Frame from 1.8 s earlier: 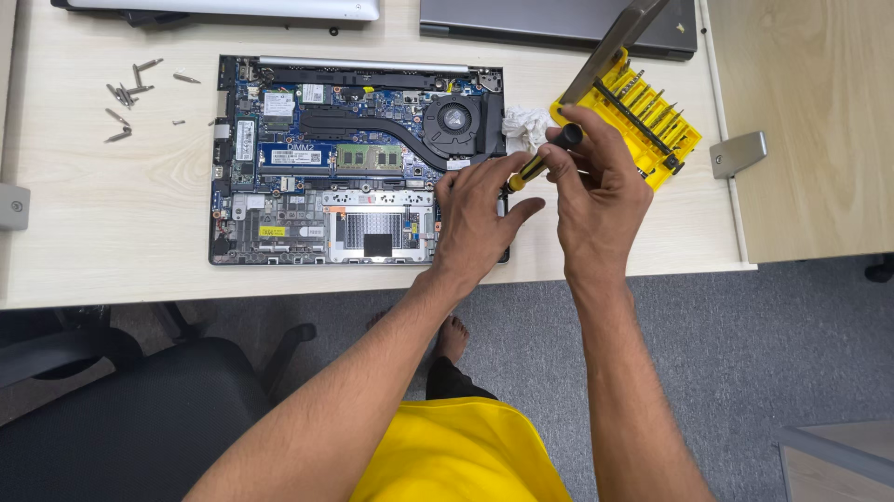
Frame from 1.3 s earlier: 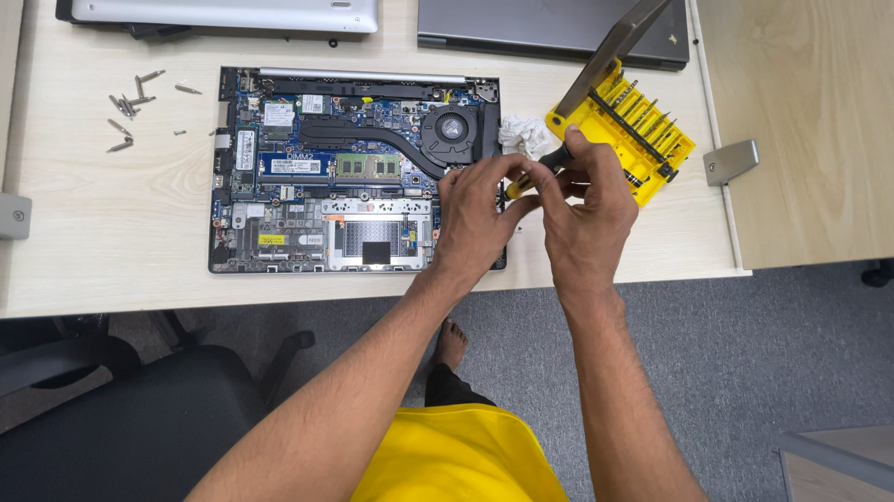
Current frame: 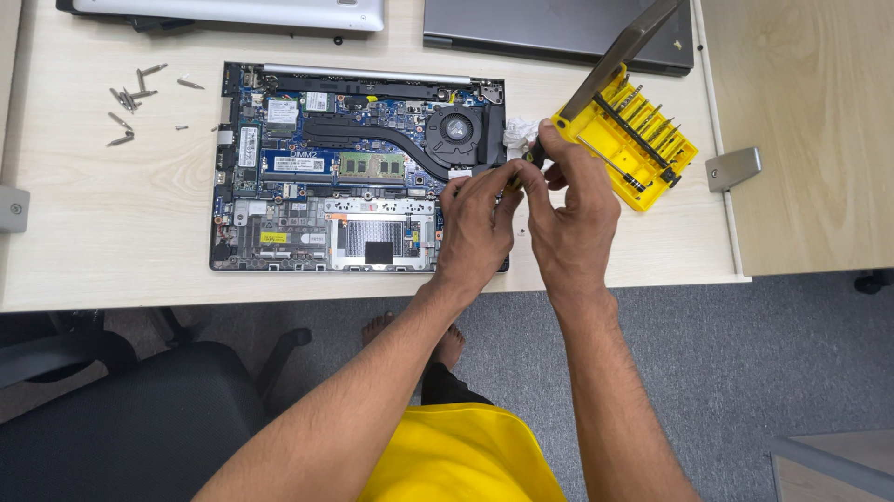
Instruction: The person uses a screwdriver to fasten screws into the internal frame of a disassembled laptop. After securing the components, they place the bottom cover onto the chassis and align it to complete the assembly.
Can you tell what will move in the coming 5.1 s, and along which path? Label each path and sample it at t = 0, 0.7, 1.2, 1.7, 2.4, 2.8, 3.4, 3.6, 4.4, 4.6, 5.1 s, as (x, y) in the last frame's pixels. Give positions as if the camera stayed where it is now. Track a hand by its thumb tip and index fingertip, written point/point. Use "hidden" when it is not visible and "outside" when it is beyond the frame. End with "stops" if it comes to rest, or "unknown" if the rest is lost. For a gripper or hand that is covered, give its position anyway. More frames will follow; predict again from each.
yellow and black screwdriver: (524, 169) (517, 170) (522, 168) (523, 172) (534, 177) (524, 177) (575, 159) (576, 160) (586, 148) stops
left hand: (512, 195)/(520, 166) (507, 195)/(514, 176) (512, 194)/(515, 167) (509, 196)/(514, 171) (528, 212)/(521, 175) (519, 205)/(515, 168) (484, 199)/(493, 175) (497, 195)/(503, 177) (503, 174)/(508, 158) (503, 171)/(507, 156) (506, 164)/(516, 151)
right hand: (516, 169)/(540, 128) (510, 180)/(534, 135) (523, 169)/(536, 133) (521, 176)/(536, 140) (518, 166)/(553, 148) (537, 163)/(549, 137) (617, 143)/(637, 122) (624, 143)/(643, 120) (645, 137)/(667, 117) stops

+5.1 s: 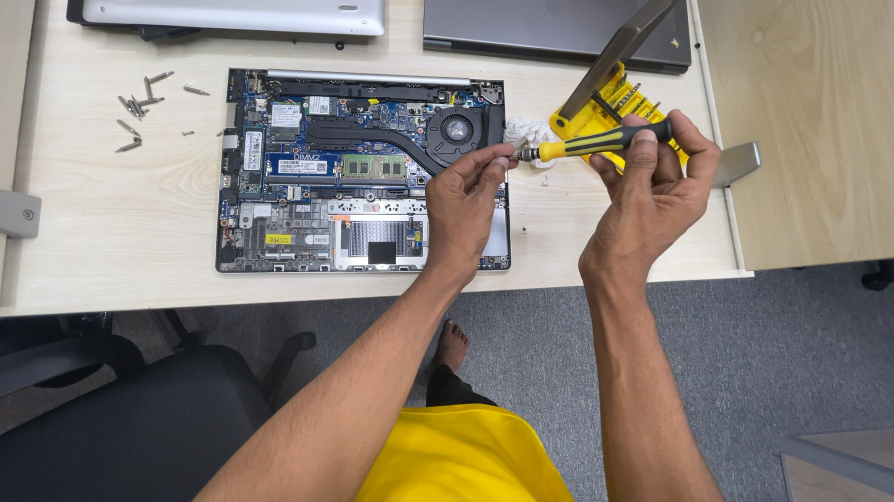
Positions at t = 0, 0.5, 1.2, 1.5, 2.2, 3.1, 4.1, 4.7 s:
yellow and black screwdriver: (588, 144) (590, 145) (607, 131) (608, 129) (594, 135) (600, 140) (556, 170) (547, 170)
left hand: (505, 163)/(514, 150) (504, 165)/(509, 155) (516, 152)/(517, 137) (515, 152)/(517, 138) (507, 152)/(509, 139) (508, 160)/(508, 146) (453, 170)/(458, 160) (456, 170)/(461, 161)
right hand: (645, 137)/(667, 118) (650, 139)/(673, 118) (674, 127)/(699, 109) (675, 125)/(699, 109) (657, 137)/(680, 123) (661, 142)/(684, 128) (589, 155)/(611, 135) (569, 156)/(589, 137)

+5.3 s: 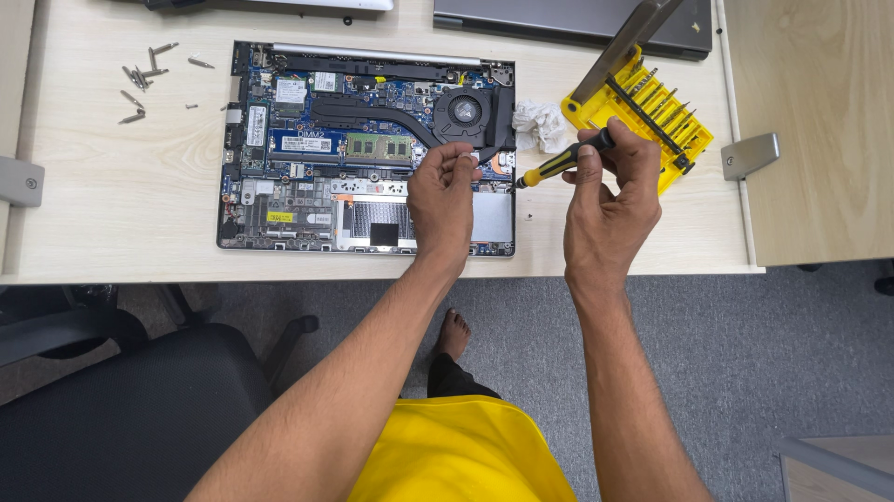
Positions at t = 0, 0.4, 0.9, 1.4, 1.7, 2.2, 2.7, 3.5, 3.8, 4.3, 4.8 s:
yellow and black screwdriver: (560, 162) (559, 163) (558, 163) (551, 161) (544, 158) (541, 155) (541, 155) (539, 146) (539, 156) (531, 160) (543, 158)
left hand: (468, 162)/(473, 154) (467, 163)/(474, 156) (468, 164)/(473, 157) (506, 183)/(509, 156) (537, 185)/(529, 162) (533, 189)/(526, 165) (540, 195)/(524, 162) (525, 173)/(531, 150) (541, 182)/(533, 142) (529, 190)/(525, 151) (536, 185)/(533, 153)
right hand: (581, 149)/(601, 129) (580, 150)/(600, 128) (578, 153)/(599, 130) (570, 148)/(584, 129) (553, 140)/(574, 118) (542, 135)/(564, 118) (542, 135)/(561, 120) (537, 145)/(562, 117) (535, 141)/(562, 124) (521, 141)/(541, 127) (533, 144)/(560, 128)

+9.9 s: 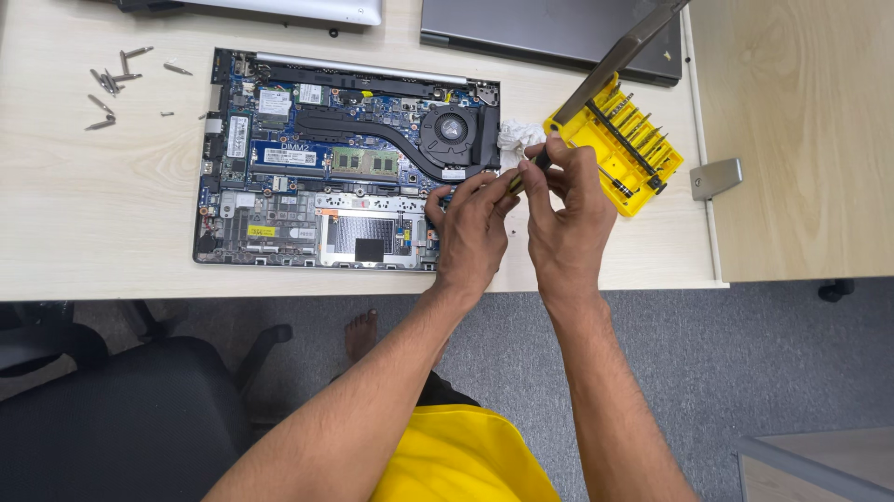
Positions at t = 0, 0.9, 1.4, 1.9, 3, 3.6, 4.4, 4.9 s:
right hand: (524, 163)/(543, 148) (524, 158)/(550, 158) (532, 160)/(559, 158) (524, 156)/(553, 150) (538, 163)/(559, 156) (518, 164)/(537, 158) (520, 174)/(539, 173) (522, 167)/(537, 166)

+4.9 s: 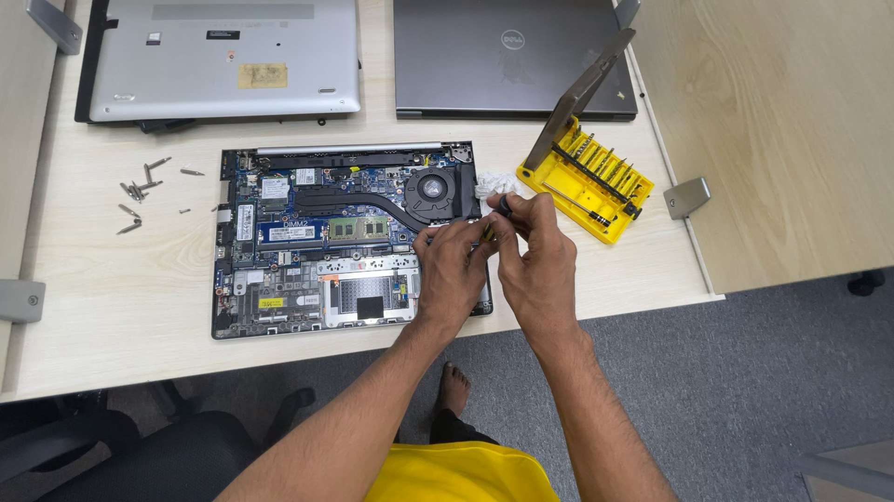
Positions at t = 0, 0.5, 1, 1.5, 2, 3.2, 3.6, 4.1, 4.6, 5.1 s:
yellow and black screwdriver: (493, 224) (486, 224) (499, 235) (492, 235) (495, 228) (492, 223) (502, 226) (509, 234) (496, 229) (494, 227)
right hand: (492, 215)/(505, 212) (474, 223)/(505, 209) (489, 220)/(509, 227) (486, 223)/(497, 223) (496, 222)/(508, 222) (489, 208)/(508, 210) (492, 216)/(521, 210) (504, 221)/(528, 226) (489, 215)/(516, 220) (488, 213)/(511, 212)

